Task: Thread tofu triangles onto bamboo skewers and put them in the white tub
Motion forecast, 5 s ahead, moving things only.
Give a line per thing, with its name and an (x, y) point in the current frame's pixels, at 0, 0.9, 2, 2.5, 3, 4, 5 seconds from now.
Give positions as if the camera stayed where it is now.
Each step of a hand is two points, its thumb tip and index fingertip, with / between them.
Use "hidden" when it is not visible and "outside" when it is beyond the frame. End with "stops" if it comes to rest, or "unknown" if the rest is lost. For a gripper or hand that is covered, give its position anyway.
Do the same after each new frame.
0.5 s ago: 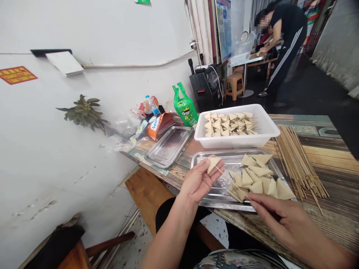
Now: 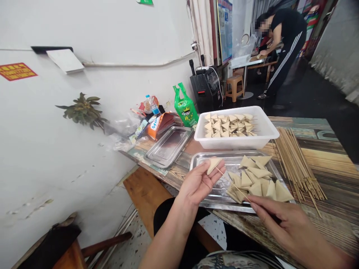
bamboo skewer: (238, 189) (243, 184) (237, 182) (243, 183) (243, 185) (252, 191) (243, 184)
tofu triangle: (213, 164) (218, 157) (217, 155) (220, 154) (220, 157) (233, 162) (216, 155)
left hand: (210, 162)/(214, 159) (215, 156)/(216, 151) (217, 152)/(216, 148) (216, 152)/(220, 149) (216, 155)/(220, 153) (228, 158)/(234, 156) (213, 155)/(214, 150)
right hand: (256, 207)/(244, 200) (259, 206)/(246, 199) (248, 193)/(240, 197) (259, 203)/(248, 195) (258, 202)/(248, 195) (262, 207)/(254, 196) unknown

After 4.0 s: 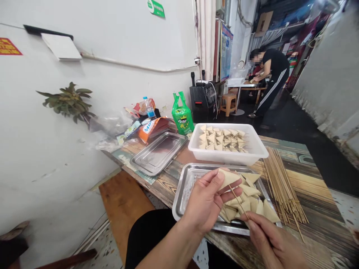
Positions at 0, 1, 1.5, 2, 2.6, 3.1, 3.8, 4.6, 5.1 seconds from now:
bamboo skewer: (242, 209) (233, 201) (227, 203) (230, 207) (229, 200) (243, 191) (254, 176) (226, 199) (224, 198)
tofu triangle: (227, 178) (209, 168) (212, 176) (212, 179) (213, 178) (239, 183) (256, 175) (230, 202) (230, 203)
tofu triangle: hidden hidden hidden hidden hidden hidden (237, 187) (199, 163) (198, 163)
left hand: (223, 173)/(229, 172) (207, 167)/(207, 162) (210, 174)/(211, 170) (209, 174)/(211, 171) (207, 174)/(211, 172) (240, 186)/(245, 187) (242, 192)/(236, 188) (196, 165)/(194, 163) (194, 164)/(194, 163)

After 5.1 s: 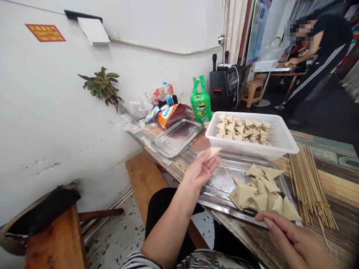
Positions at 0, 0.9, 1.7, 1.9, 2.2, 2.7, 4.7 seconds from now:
bamboo skewer: (238, 188) (240, 187) (242, 188) (243, 188) (244, 188) (248, 185) (266, 171)
tofu triangle: (245, 194) (245, 194) (247, 193) (247, 193) (247, 192) (250, 187) (269, 174)
tofu triangle: (214, 152) (216, 154) (221, 156) (222, 156) (225, 159) (239, 168) (258, 158)
left hand: (210, 152)/(210, 151) (213, 150)/(212, 149) (216, 151)/(217, 150) (218, 151)/(219, 151) (221, 153)/(222, 152) (237, 161)/(239, 161) (230, 185)/(231, 179)

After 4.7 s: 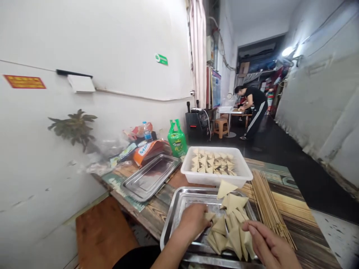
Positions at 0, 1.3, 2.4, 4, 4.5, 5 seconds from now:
bamboo skewer: (233, 200) (223, 210) (218, 218) stops
tofu triangle: (236, 203) (226, 213) (223, 222) stops
tofu triangle: (225, 188) (216, 200) (211, 208) stops
tofu triangle: (210, 217) (194, 198) (186, 182) (190, 185) (194, 186) (197, 187)
left hand: (208, 223)/(208, 215) (198, 201)/(199, 197) (186, 182)/(187, 181) (187, 181)/(192, 180) (190, 181)/(194, 181) (193, 183)/(196, 182)
right hand: (248, 231)/(241, 226) (245, 246)/(237, 238) (246, 258)/(236, 247) (246, 261)/(236, 251) unknown

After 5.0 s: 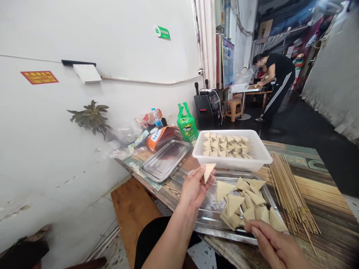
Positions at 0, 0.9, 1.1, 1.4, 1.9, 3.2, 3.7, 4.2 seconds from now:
bamboo skewer: (230, 198) (227, 199) (227, 198) (228, 197) (229, 196) (235, 143) hidden hidden
tofu triangle: (233, 203) (230, 203) (231, 202) (231, 202) (232, 199) (237, 145) hidden hidden
tofu triangle: (223, 190) (220, 189) (220, 188) (221, 187) (222, 185) (235, 140) hidden hidden
tofu triangle: (209, 170) (208, 171) (209, 171) (212, 172) (214, 173) (234, 136) hidden hidden
left hand: (204, 167)/(208, 166) (204, 167)/(207, 165) (206, 167)/(208, 165) (208, 168)/(211, 166) (212, 168)/(215, 167) (206, 195)/(208, 191) stops
right hand: (255, 233)/(245, 229) (250, 229)/(244, 235) (250, 230)/(243, 234) (250, 228)/(243, 233) (251, 225)/(244, 228) (226, 143)/(223, 146) (221, 131)/(220, 132) (282, 164)/(282, 162)

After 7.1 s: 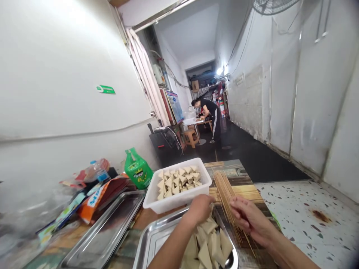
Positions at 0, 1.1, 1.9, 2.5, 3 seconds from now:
bamboo skewer: (233, 196) (192, 223) (188, 251) (187, 250) (188, 246)
tofu triangle: hidden (169, 234) (161, 227) (159, 222) (162, 223)
left hand: (209, 209)/(216, 203) (167, 226)/(169, 217) (158, 225)/(164, 225) (154, 223)/(155, 221) (157, 221)/(157, 220)
right hand: (230, 201)/(237, 210) (200, 236)/(201, 239) outside/(196, 263) outside/(194, 261) (204, 268)/(196, 256)

